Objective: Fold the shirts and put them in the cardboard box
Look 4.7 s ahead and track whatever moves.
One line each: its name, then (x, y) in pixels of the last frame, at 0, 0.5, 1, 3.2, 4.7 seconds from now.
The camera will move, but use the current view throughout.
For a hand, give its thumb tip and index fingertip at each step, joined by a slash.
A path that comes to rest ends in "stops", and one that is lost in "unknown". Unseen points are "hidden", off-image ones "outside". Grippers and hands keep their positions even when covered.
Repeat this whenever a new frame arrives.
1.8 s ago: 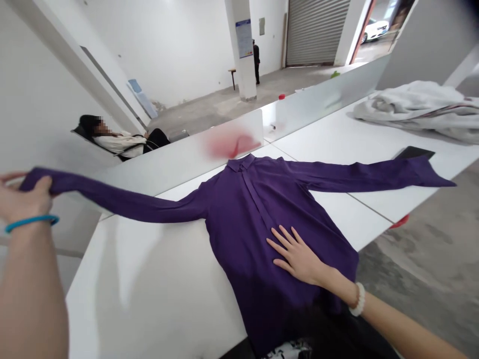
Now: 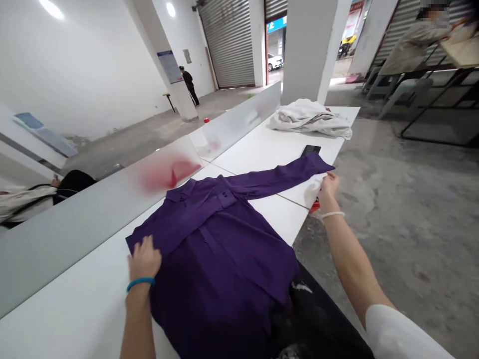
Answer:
dark purple button-up shirt: (213, 254) (211, 255) (207, 257) (216, 250) (226, 266)
left hand: (156, 246)/(153, 235) (208, 216)/(202, 209) (153, 220)/(173, 210) (175, 225)/(166, 223) outside

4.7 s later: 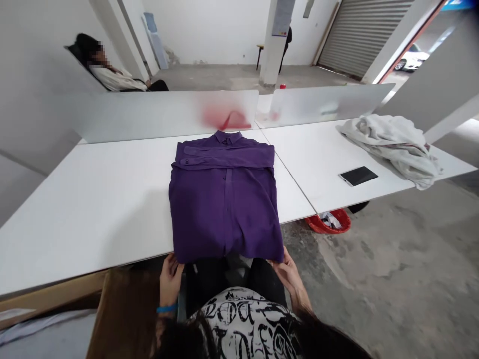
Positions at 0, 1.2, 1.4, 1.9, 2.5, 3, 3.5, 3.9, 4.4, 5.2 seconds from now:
left hand: (185, 262)/(178, 256) (185, 262)/(173, 246) (185, 256)/(177, 241) (167, 245)/(164, 242) (141, 259)/(148, 245) (149, 275)/(144, 266) (244, 251)/(241, 246) (242, 243)/(239, 248) (226, 248)/(223, 254) (231, 178)/(228, 182)
right hand: (274, 259)/(275, 249) (287, 248)/(289, 241) (288, 247)/(288, 240) (283, 246)/(288, 236) (306, 253)/(305, 236) (311, 258)/(305, 240) (295, 249)/(295, 236) (302, 259)/(299, 239) (305, 265)/(293, 242) (298, 263)/(287, 249)

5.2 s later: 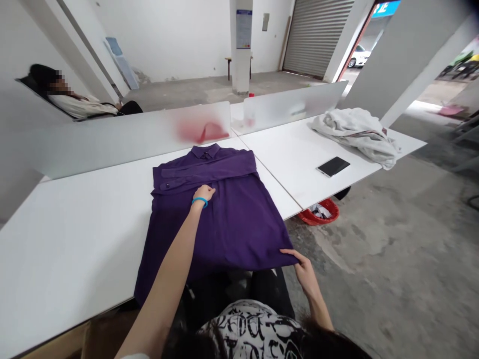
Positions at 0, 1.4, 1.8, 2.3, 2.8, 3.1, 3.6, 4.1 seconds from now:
dark purple button-up shirt: (213, 217) (213, 216) (212, 227) (219, 249) (209, 193) (208, 193) (212, 216) (209, 215)
left hand: (215, 190)/(213, 194) (125, 297)/(121, 305) (158, 306)/(156, 301) unknown
right hand: (293, 264)/(280, 252) (279, 248)/(275, 251) (288, 259)/(303, 283) (315, 260)/(309, 261) (239, 165)/(237, 162) (231, 180)/(234, 172) (241, 194)/(242, 183) (228, 214)/(225, 202)

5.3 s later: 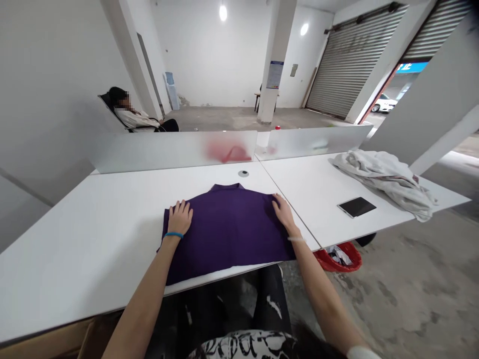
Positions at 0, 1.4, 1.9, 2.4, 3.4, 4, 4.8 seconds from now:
dark purple button-up shirt: (228, 229) (231, 240) (222, 236) (196, 239) (197, 238) (197, 238) (202, 254)
left hand: (193, 210)/(191, 203) (247, 208)/(243, 200) (174, 222)/(190, 216) unknown
right hand: (274, 203)/(274, 197) (300, 259)/(300, 253) (271, 217)/(271, 213) (161, 287)/(161, 259) (207, 273)/(209, 249) (221, 252)/(223, 231) (240, 284)/(239, 267)

